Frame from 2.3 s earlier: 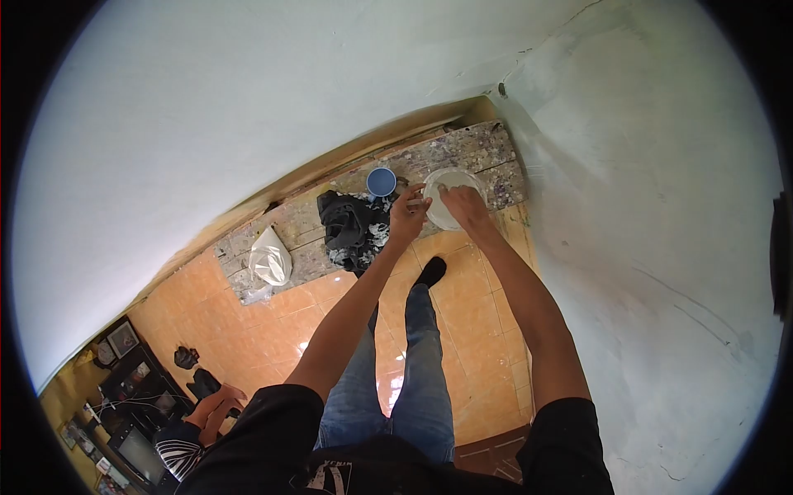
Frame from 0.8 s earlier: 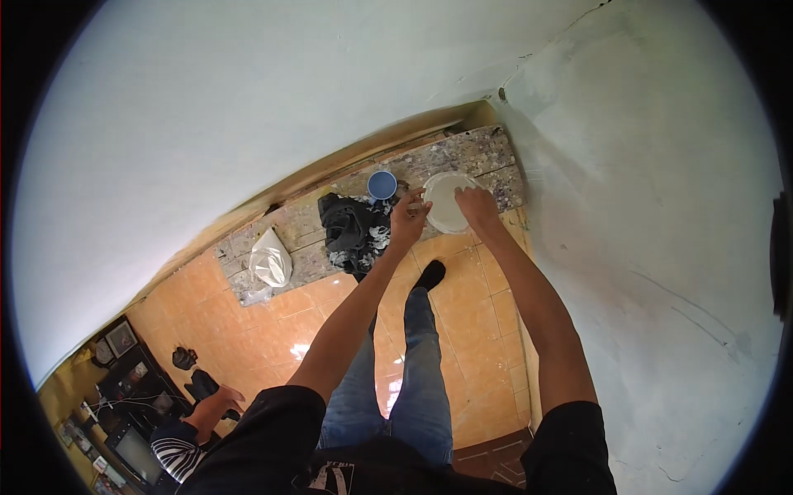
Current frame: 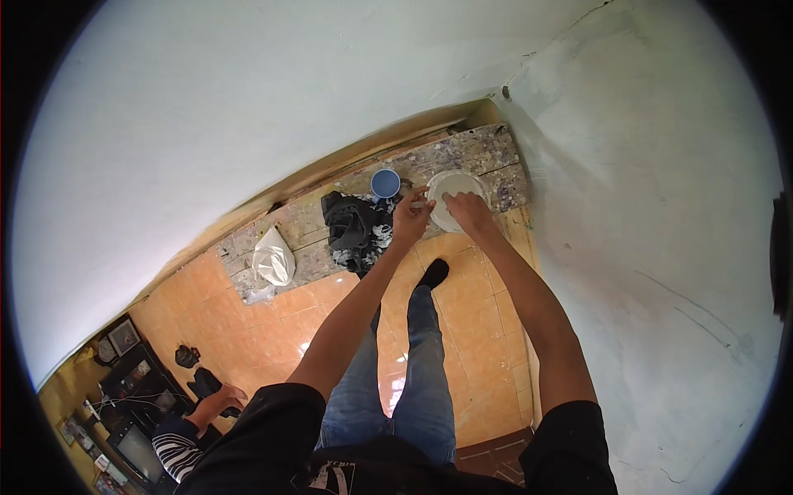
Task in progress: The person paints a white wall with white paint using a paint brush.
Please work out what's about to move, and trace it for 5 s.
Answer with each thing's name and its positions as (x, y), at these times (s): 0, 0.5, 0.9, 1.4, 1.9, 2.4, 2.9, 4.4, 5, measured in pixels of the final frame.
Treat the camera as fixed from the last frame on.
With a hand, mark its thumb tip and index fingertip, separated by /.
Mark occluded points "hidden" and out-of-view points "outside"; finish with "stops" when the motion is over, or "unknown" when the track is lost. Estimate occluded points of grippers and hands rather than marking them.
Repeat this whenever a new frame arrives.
paint brush with green and yellow bristles: (447, 197) (447, 196) (454, 187) (454, 187) (462, 193) (459, 199) (459, 203) (469, 208) (468, 209)
right hand: (451, 205)/(451, 200) (452, 206)/(451, 198) (458, 195)/(457, 189) (461, 196)/(460, 189) (467, 202)/(466, 193) (462, 206)/(462, 200) (461, 210)/(461, 203) (481, 213)/(492, 213) (489, 218)/(506, 218)

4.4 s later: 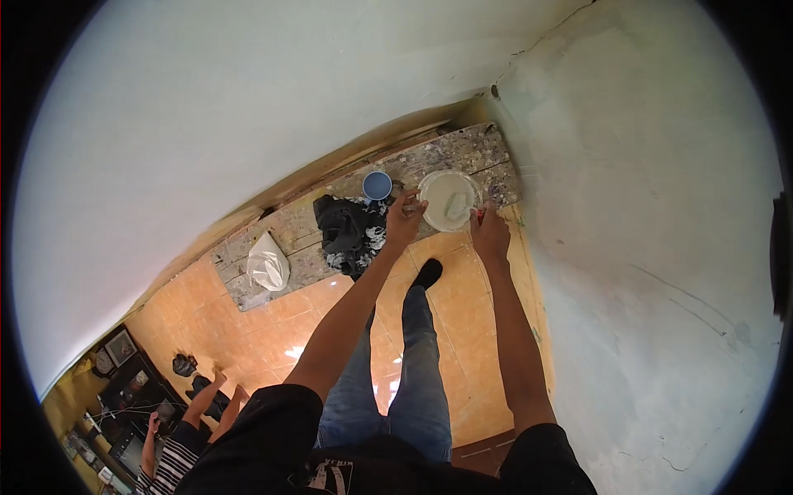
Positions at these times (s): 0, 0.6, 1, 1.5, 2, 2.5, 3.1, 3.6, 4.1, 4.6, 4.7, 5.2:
paint brush with green and yellow bristles: (461, 208) (459, 208) (459, 208) (459, 208) (459, 208) (459, 208) (459, 208) (454, 199) (453, 202) (448, 202) stops
left hand: (426, 202)/(418, 191) (416, 208)/(411, 201) (371, 236)/(368, 232) (279, 285)/(272, 286) (266, 283)/(266, 282) (331, 255)/(330, 252) (416, 217)/(410, 208) (426, 214)/(418, 201) (425, 214)/(418, 205) (427, 214)/(420, 206) (427, 215)/(419, 206) (427, 199)/(421, 187)
right hand: (473, 212)/(484, 212) (481, 218)/(498, 217) (414, 260)/(422, 260) (335, 274)/(343, 269) (295, 281)/(302, 276) (367, 258)/(375, 253) (475, 220)/(487, 213) (457, 208)/(459, 201) (456, 203)/(455, 207) (458, 205)/(458, 208) (457, 204)/(457, 206) (454, 201)/(454, 190)

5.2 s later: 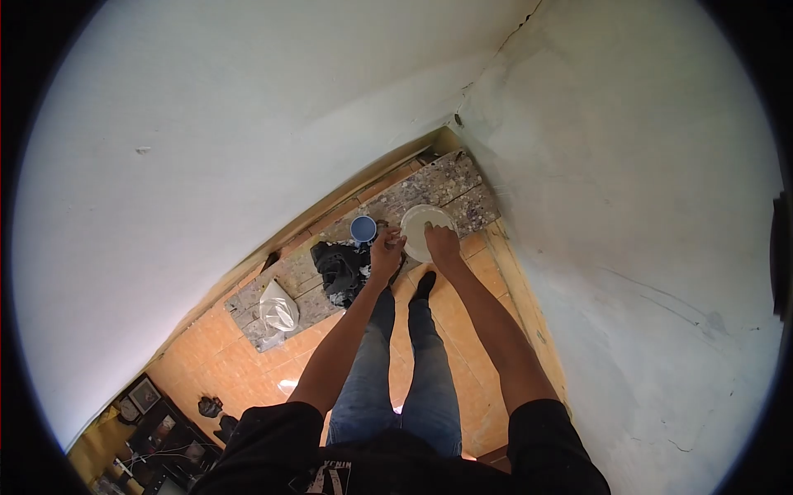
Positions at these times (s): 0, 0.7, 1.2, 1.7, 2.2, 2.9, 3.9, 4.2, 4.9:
paint brush with green and yellow bristles: (429, 228) (425, 236) (417, 239) (418, 242) (420, 242) (423, 245) (427, 228) (426, 232) (474, 222)
right hand: (431, 234)/(431, 223) (429, 244)/(438, 233) (421, 250)/(431, 249) (417, 250)/(428, 250) (420, 244)/(431, 244) (431, 258)/(438, 256) (428, 233)/(429, 245) (429, 248)/(429, 254) (471, 246)/(460, 251)

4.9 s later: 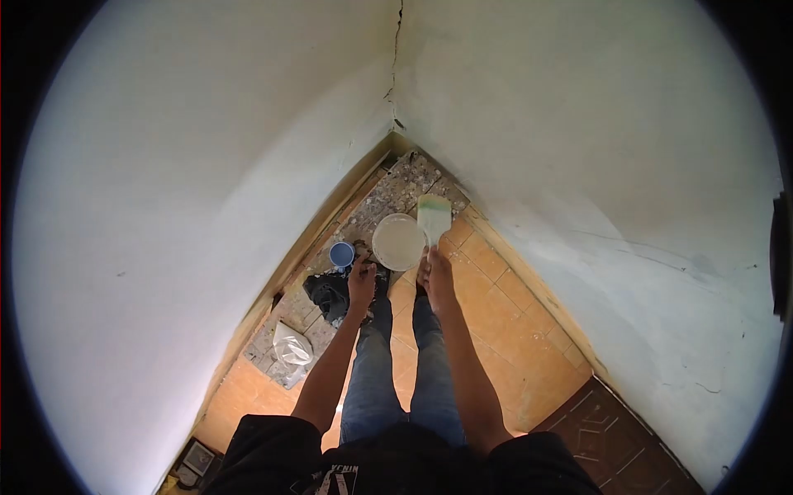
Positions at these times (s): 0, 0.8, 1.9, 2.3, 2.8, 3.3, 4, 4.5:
paint brush with green and yellow bristles: (434, 222) (452, 189) (464, 150) (465, 188) (493, 157) (456, 178) (465, 154) (466, 182)
right hand: (433, 247)/(424, 255) (449, 197)/(441, 205) (446, 186)/(434, 192) (457, 201)/(449, 207) (477, 195)/(460, 197) (450, 197)/(441, 201) (448, 193)/(435, 201) (462, 194)/(458, 203)

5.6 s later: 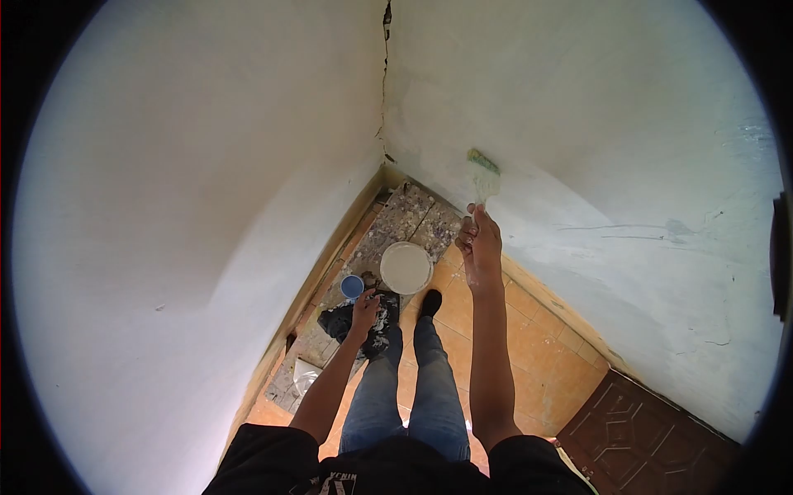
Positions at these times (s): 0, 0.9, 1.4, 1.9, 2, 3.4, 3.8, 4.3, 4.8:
paint brush with green and yellow bristles: (483, 179) (448, 181) (460, 166) (459, 219) (459, 217) (489, 200) (573, 186) (553, 246) (715, 273)
left hand: (379, 295)/(375, 291) (377, 295)/(375, 289) (378, 293)/(374, 289) (381, 294)/(378, 290) (381, 295)/(378, 291) (374, 296)/(373, 291) (363, 298)/(366, 294) (374, 319)/(375, 313) (397, 314)/(397, 307)
right hand: (481, 204)/(468, 208) (446, 200)/(439, 206) (462, 189)/(450, 194) (458, 233)/(450, 238) (458, 228)/(451, 232) (486, 223)/(476, 229) (557, 235)/(533, 239) (544, 260)/(531, 262) (686, 314)/(666, 317)

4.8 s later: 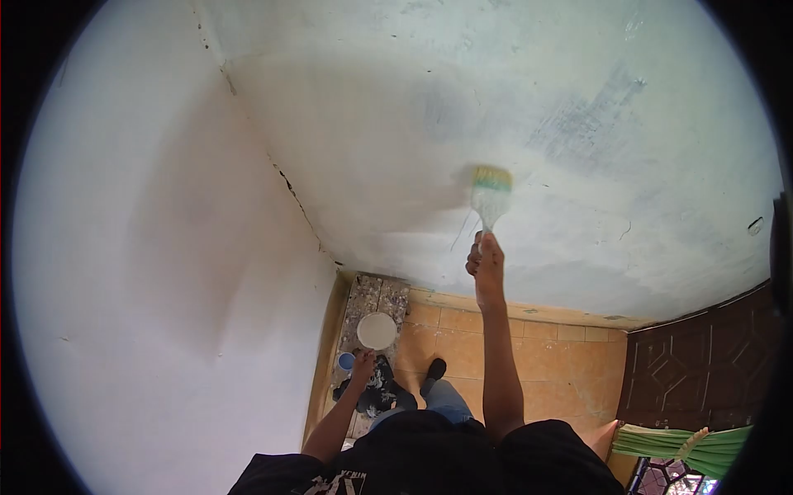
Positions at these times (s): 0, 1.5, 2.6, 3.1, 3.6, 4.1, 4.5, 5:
paint brush with green and yellow bristles: (491, 199) (475, 245) (553, 204) (513, 260) (601, 210) (534, 263) (606, 212) (549, 267)
left hand: (373, 354)/(373, 352) (412, 333)/(410, 328) (435, 283)/(433, 275) (445, 251)/(438, 234) (480, 263)/(474, 249) (498, 264)/(491, 251) (504, 263)/(497, 252) (518, 270)/(511, 259)
right hand: (488, 234)/(476, 245) (479, 261)/(471, 273) (557, 239)/(542, 249) (511, 279)/(501, 288) (600, 243)/(585, 251) (533, 283)/(526, 293) (606, 246)/(596, 257) (551, 284)/(543, 296)

